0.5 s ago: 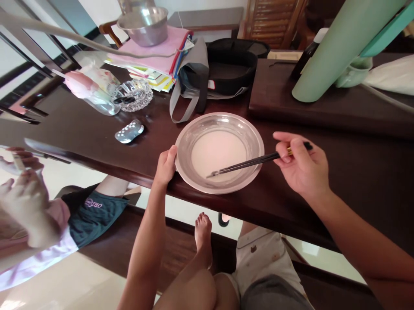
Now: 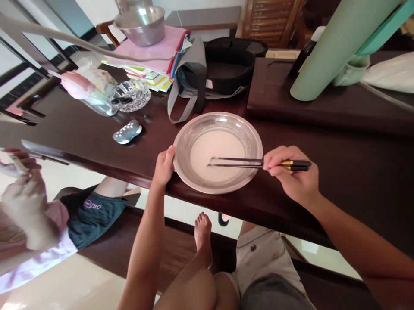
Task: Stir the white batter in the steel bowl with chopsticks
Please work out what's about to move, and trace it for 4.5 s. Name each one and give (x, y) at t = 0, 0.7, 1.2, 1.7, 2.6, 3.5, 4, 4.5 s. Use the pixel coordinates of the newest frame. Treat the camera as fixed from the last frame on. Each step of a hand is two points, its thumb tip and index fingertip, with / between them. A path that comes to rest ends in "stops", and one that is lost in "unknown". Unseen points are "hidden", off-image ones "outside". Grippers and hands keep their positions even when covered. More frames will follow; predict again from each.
pair of black chopsticks: (260, 164) (255, 159) (287, 157) (257, 159) (263, 163) (270, 162) (261, 163) (273, 158)
crumpled white tissue: hidden hidden hidden hidden hidden (149, 166) (154, 179) (160, 192)
left hand: (174, 146)/(171, 162) (175, 146)/(172, 162) (175, 145)/(172, 162) (174, 146)/(172, 162) (175, 145)/(172, 162) (137, 150)/(145, 168) (205, 236)/(206, 226) (152, 172)/(158, 165)
right hand: (277, 162)/(279, 168) (277, 151)/(268, 161) (298, 142)/(280, 160) (280, 151)/(266, 162) (283, 147)/(269, 162) (284, 149)/(271, 164) (277, 156)/(266, 168) (284, 147)/(272, 163)

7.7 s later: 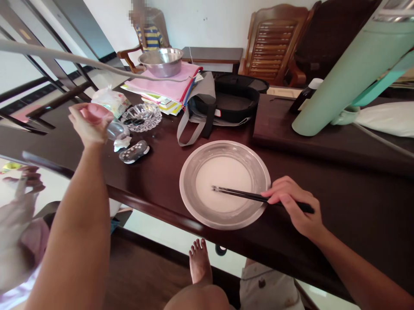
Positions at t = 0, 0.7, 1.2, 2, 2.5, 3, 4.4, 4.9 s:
pair of black chopsticks: (263, 199) (267, 197) (275, 189) (281, 198) (267, 191) (285, 199) (277, 203) (290, 193)
left hand: (112, 117)/(98, 118) (180, 168)/(186, 166) (190, 175)/(195, 170) (188, 177)/(193, 166) stops
right hand: (281, 193)/(272, 203) (284, 190)/(276, 201) (289, 189)/(278, 198) (293, 190)/(281, 202) (287, 192)/(276, 201) (297, 190)/(284, 203) (297, 191)/(285, 205) (306, 188)/(292, 201)

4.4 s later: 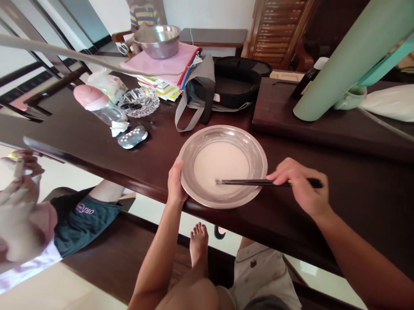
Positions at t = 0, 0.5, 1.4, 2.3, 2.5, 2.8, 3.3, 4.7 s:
pair of black chopsticks: (269, 183) (283, 173) (265, 174) (267, 179) (282, 173) (276, 170) (266, 180) (266, 172)
right hand: (289, 171)/(277, 184) (298, 167)/(284, 180) (286, 170)/(274, 180) (285, 170)/(273, 181) (293, 165)/(279, 179) (288, 167)/(275, 177) (284, 171)/(273, 183) (287, 169)/(275, 181)

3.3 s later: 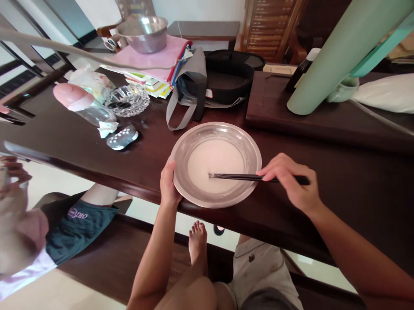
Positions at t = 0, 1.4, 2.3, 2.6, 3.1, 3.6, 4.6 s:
pair of black chopsticks: (259, 177) (259, 169) (258, 175) (267, 177) (270, 166) (259, 176) (257, 174)
right hand: (277, 167)/(266, 180) (280, 165)/(269, 178) (277, 164)/(267, 177) (282, 163)/(272, 178) (286, 161)/(273, 174) (277, 166)/(268, 178) (278, 165)/(268, 178)

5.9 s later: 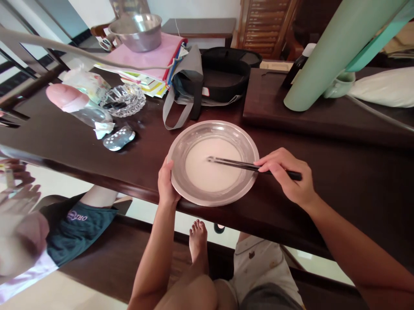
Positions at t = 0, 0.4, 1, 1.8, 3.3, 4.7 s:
pair of black chopsticks: (256, 167) (271, 165) (257, 165) (275, 170) (253, 167) (274, 168)
right hand: (276, 163)/(265, 174) (287, 158)/(273, 173) (278, 162)/(266, 173) (285, 158)/(273, 174) (272, 165)/(263, 176) (287, 160)/(274, 176)

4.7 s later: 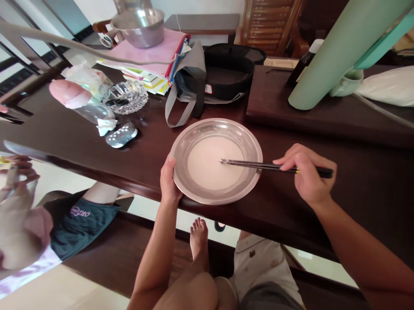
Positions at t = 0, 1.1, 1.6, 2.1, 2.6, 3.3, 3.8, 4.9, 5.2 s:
pair of black chopsticks: (277, 167) (275, 174) (257, 167) (279, 170) (261, 167) (263, 165) (269, 174) (257, 168) (257, 172)
right hand: (290, 158)/(276, 175) (286, 159)/(276, 177) (278, 163)/(268, 175) (291, 157)/(276, 174) (281, 161)/(271, 174) (282, 161)/(270, 174) (282, 161)/(272, 176) (277, 163)/(268, 175) (277, 163)/(268, 176)

